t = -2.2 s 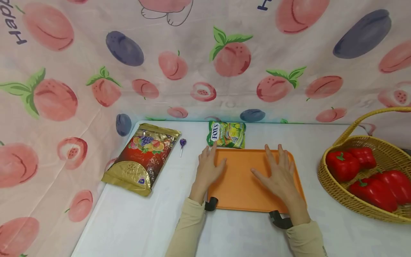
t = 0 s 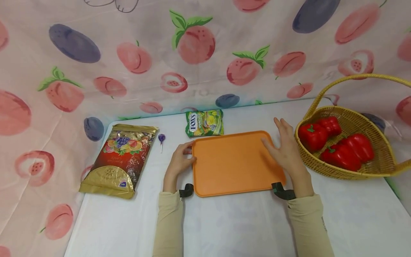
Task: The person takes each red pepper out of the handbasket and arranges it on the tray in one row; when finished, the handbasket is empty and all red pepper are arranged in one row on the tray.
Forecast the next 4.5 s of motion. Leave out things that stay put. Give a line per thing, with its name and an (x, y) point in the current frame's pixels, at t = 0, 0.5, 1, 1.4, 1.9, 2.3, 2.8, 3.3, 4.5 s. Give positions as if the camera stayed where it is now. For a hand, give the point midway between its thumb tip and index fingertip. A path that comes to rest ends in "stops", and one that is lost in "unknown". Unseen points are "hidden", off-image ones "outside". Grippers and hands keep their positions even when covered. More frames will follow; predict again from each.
red bell pepper: (313, 136) (313, 136) (313, 136) (313, 136) (312, 133) (311, 134) (312, 130) (297, 121) (207, 142)
right hand: (269, 128) (280, 126) (289, 125) (299, 125) (317, 130) (316, 133) (321, 128) (304, 121) (212, 141)

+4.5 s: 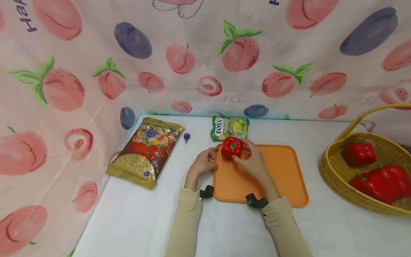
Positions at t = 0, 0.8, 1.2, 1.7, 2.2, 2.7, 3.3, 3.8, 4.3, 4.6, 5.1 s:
red bell pepper: (359, 153) (359, 153) (359, 153) (359, 153) (359, 153) (359, 153) (349, 160) (340, 162) (352, 153) (352, 149) (345, 140)
right hand: (237, 147) (232, 146) (245, 143) (301, 133) (335, 132) (378, 137) (361, 152) (350, 153) (361, 146) (360, 142) (354, 135)

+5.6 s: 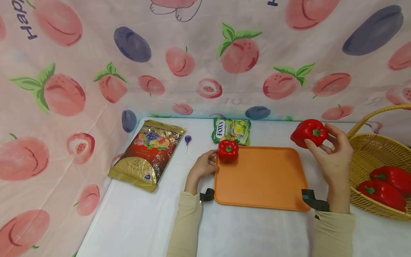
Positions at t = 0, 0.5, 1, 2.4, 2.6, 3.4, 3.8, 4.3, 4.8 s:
red bell pepper: (310, 133) (263, 141) (250, 151) stops
right hand: (317, 132) (266, 140) (251, 150) (348, 144) (391, 163) (403, 175) (391, 181) (385, 183) (384, 184)

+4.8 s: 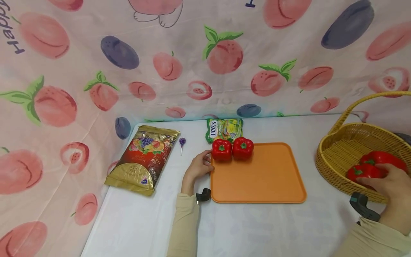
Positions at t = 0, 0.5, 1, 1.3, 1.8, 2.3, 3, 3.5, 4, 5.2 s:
red bell pepper: (366, 173) (366, 161) (363, 149) (347, 144) (297, 139) (271, 149) (264, 147) stops
right hand: (374, 171) (378, 161) (376, 151) (355, 141) (301, 137) (274, 145) (268, 145) (269, 143) (284, 139) (365, 140)

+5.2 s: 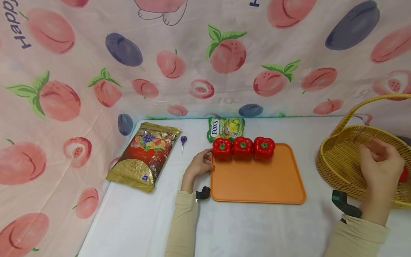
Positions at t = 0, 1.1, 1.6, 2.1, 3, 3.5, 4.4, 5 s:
red bell pepper: (402, 173) (379, 167) hidden hidden (364, 154) (344, 141) (291, 141) (284, 149)
right hand: (367, 142) (406, 157) unknown

